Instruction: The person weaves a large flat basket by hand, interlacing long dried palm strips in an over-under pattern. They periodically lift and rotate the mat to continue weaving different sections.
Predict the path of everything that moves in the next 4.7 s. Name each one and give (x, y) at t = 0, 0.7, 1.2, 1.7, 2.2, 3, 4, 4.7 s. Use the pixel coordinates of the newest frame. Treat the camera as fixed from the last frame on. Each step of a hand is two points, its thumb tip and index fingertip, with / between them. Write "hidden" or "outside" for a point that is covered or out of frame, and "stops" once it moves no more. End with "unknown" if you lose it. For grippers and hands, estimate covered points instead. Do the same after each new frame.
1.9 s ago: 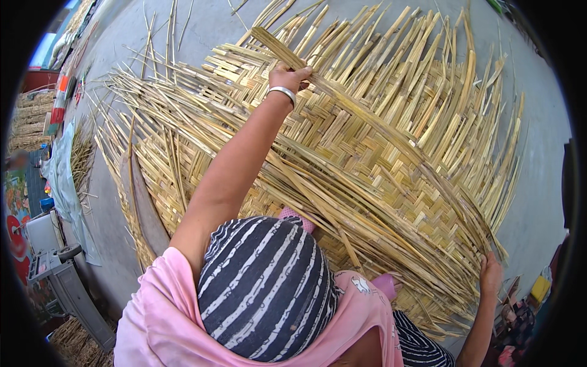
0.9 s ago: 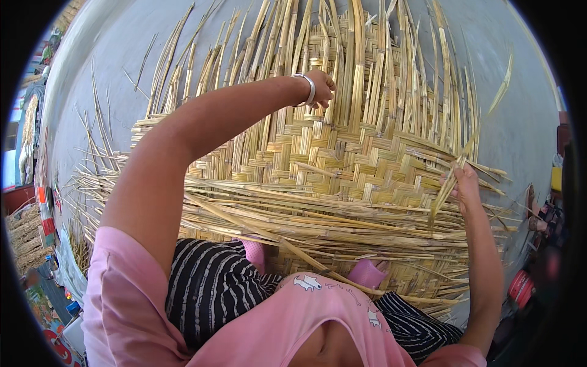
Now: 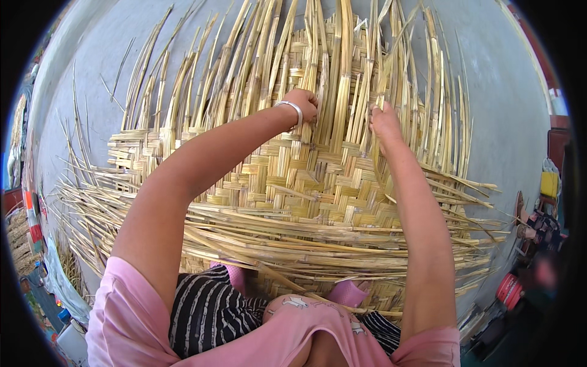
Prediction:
long flat dried palm strip: (387, 73) (388, 79) (384, 77) (375, 85) (300, 79) (276, 103) (298, 113) (306, 130)
left hand: (316, 110)/(313, 110) (324, 74)/(328, 83) (347, 54)/(353, 66) (357, 46)/(352, 52) (248, 40)/(246, 45) (248, 89)/(250, 93) (299, 109)/(286, 107) (298, 129)/(285, 122)
right hand: (375, 105)/(378, 104) (382, 104)/(385, 102) (378, 105)/(374, 99) (371, 109)/(363, 105) (385, 125)/(384, 130) (381, 128)/(393, 139) (394, 132)/(407, 137) (373, 141)/(387, 145)

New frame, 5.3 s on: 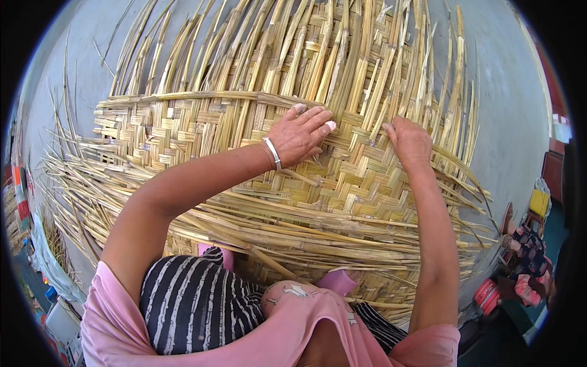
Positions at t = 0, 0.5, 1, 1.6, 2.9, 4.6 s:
long flat dried palm strip: (312, 107) (315, 108) (313, 106) (314, 109) (296, 105) (296, 105)
left hand: (318, 147)/(331, 122) (319, 101)/(303, 94) (318, 101)/(295, 99) (311, 110)/(306, 94) (316, 186)/(329, 168) (292, 141)/(292, 125)
right hand: (387, 127)/(398, 129) (388, 119)/(397, 126) (387, 117)/(397, 124) (387, 124)/(397, 131) (360, 85)/(371, 85) (348, 101)/(355, 88)

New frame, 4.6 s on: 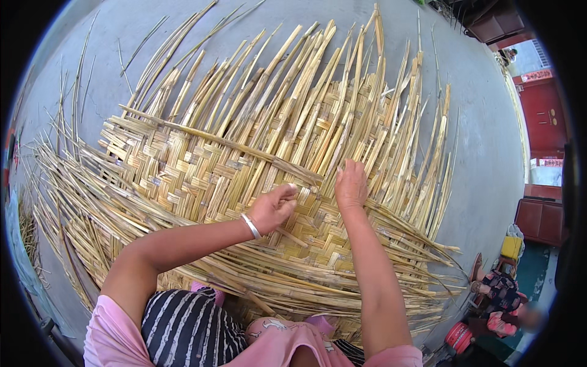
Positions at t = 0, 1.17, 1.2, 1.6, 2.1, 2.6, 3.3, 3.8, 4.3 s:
long flat dried palm strip: (298, 171) (291, 159) (292, 156) (326, 141) (333, 144) (349, 147) (332, 158) (320, 167) (289, 139)
left hand: (294, 205)/(293, 190) (265, 135)/(264, 134) (269, 135)/(269, 134) (282, 140)/(274, 126) (275, 134)/(275, 126) (316, 126)/(300, 136) (327, 152)/(315, 144) (332, 155)/(331, 149) (283, 126)/(284, 115)
right hand: (342, 174)/(350, 163) (308, 180)/(314, 177) (309, 178)/(315, 176) (319, 170)/(328, 178) (320, 171)/(334, 182) (326, 171)/(334, 184) (322, 170)/(330, 183) (318, 174)/(322, 168) (314, 171)/(319, 168)

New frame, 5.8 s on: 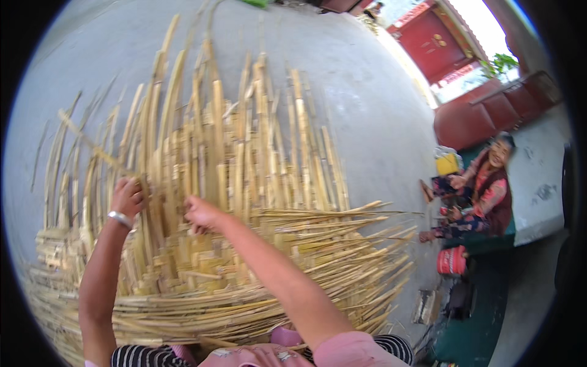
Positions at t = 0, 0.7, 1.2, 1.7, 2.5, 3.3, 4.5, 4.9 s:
long flat dried palm strip: (160, 193) (141, 187) (141, 216) (141, 221) (123, 202) (143, 193) stops
left hand: (133, 179)/(132, 183) (148, 187)/(146, 190) (143, 212)/(143, 217) (141, 216)/(142, 222) (111, 195)/(117, 190) (145, 193)/(138, 189) (141, 199)/(133, 196) (140, 198)/(130, 195)
right hand: (187, 216)/(185, 208) (190, 212)/(192, 211) (201, 212)/(194, 201) (210, 229)/(197, 217) (140, 217)/(147, 215) (146, 216)/(158, 220) (146, 214)/(156, 221) (146, 212)/(153, 219)

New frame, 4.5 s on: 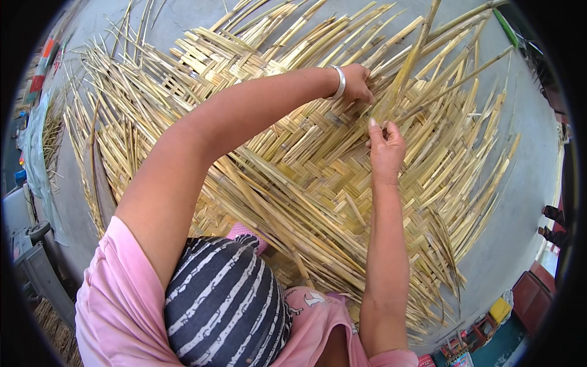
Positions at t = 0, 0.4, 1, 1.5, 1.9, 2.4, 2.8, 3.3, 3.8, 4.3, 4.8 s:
long flat dried palm strip: (387, 103) (385, 103) (381, 99) (362, 96) (329, 91) (317, 85) (311, 71) (349, 72) (353, 74) (353, 76) (343, 78)
left hand: (371, 101)/(362, 90) (365, 98)/(354, 85) (379, 75)/(371, 80) (374, 68)/(375, 75) (319, 77)/(321, 73) (295, 65)/(296, 61) (291, 56)/(294, 51) (335, 64)/(325, 58) (340, 75)/(329, 65) (335, 75)/(327, 64) (346, 45)/(350, 38)
right hand: (371, 120)/(373, 134) (372, 118)/(371, 129) (367, 114)/(370, 124) (358, 113)/(362, 107) (359, 117)/(361, 110) (352, 118)/(357, 104) (319, 89)/(330, 93) (336, 87)/(341, 95) (340, 87)/(344, 100) (340, 88)/(344, 101) (330, 90)/(335, 92)

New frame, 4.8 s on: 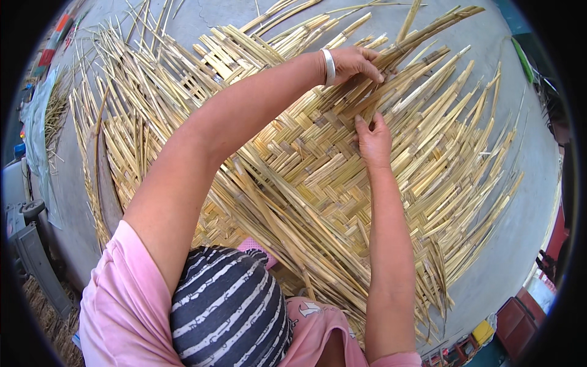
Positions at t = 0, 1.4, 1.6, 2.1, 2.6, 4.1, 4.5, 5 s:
long flat dried palm strip: (371, 106) (333, 86) (330, 82) (353, 74) (351, 78) (354, 136) stops
left hand: (383, 77)/(386, 67) (281, 43)/(280, 41) (291, 34)/(294, 37) (323, 70)/(319, 62) (324, 71)/(315, 66) (285, 66)/(273, 41) (308, 103)/(314, 80) (328, 128)/(327, 107)
right hand: (357, 116)/(360, 118) (361, 98)/(365, 88) (318, 82)/(325, 77) (329, 74)/(336, 82) (331, 75)/(333, 80) (314, 124)/(314, 105) (393, 245)/(392, 231) (434, 266)/(432, 259)

